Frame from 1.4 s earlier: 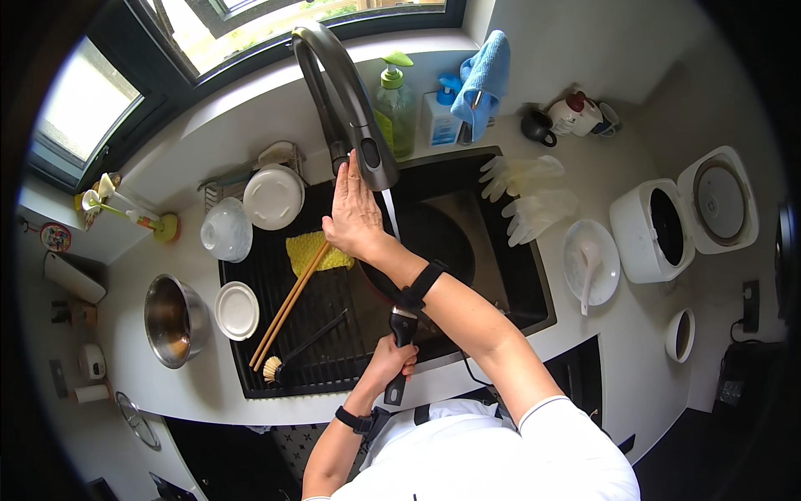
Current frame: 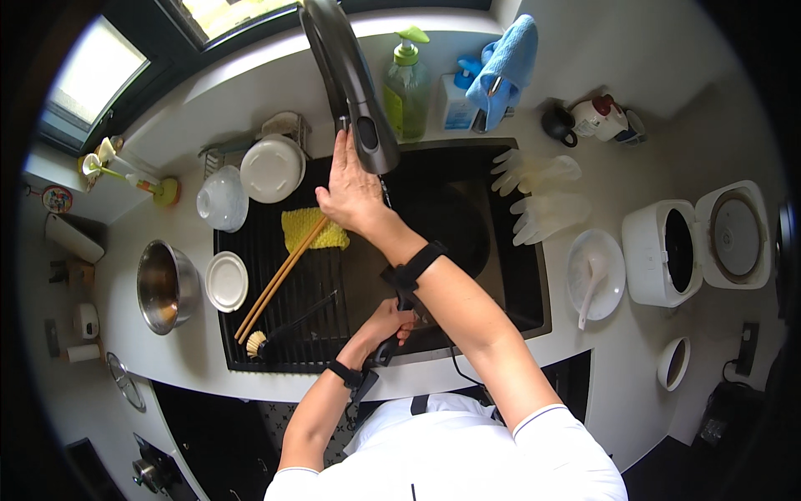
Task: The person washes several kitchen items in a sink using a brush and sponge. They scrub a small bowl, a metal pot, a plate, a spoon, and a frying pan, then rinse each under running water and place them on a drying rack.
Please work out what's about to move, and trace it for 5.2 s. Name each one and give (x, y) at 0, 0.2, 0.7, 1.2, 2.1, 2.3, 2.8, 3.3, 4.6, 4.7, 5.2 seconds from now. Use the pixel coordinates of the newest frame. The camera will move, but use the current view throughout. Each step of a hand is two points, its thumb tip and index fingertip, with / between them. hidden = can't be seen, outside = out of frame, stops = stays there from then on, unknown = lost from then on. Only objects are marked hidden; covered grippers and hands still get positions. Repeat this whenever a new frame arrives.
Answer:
black frying pan: (441, 240) (447, 232) (432, 227) (424, 239) (424, 239) (424, 239) (424, 239) (424, 239) hidden hidden hidden
stainless steel bowl: (166, 287) (166, 287) (166, 287) (166, 287) (166, 287) (166, 287) (179, 294) (179, 310) (445, 234) (436, 231) (417, 242)
left hand: (416, 315)/(411, 316) (419, 311)/(414, 311) (399, 307)/(385, 297) (397, 304)/(387, 294) (269, 279)/(253, 272) (179, 306)/(192, 304) (194, 327)/(203, 313) (198, 342)/(204, 328) (416, 259)/(424, 249) (416, 252)/(426, 248) (405, 271)/(416, 271)
right hand: (319, 190)/(349, 132) (345, 211)/(352, 161) (441, 269)/(435, 242) (420, 262)/(414, 242) (379, 225)/(372, 207) (393, 225)/(386, 209) (393, 228)/(385, 209) (399, 236)/(390, 219) (366, 240)/(354, 210) (354, 222)/(339, 188) (310, 258)/(295, 248)

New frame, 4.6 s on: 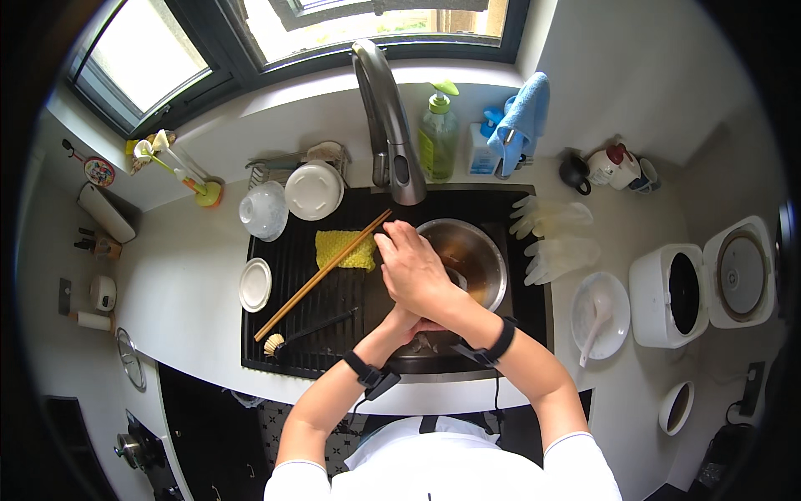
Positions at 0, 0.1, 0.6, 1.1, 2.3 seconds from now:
stainless steel bowl: (461, 266) (453, 263) (436, 273) (444, 267) (446, 254)
left hand: (433, 286)/(442, 279) (434, 282)/(443, 280) (423, 300)/(432, 301) (430, 292)/(439, 291) (405, 314)/(405, 300)
right hand: (390, 263)/(383, 235) (382, 247)/(373, 215) (337, 276)/(325, 265) (355, 279)/(346, 263) (372, 212)/(364, 178)

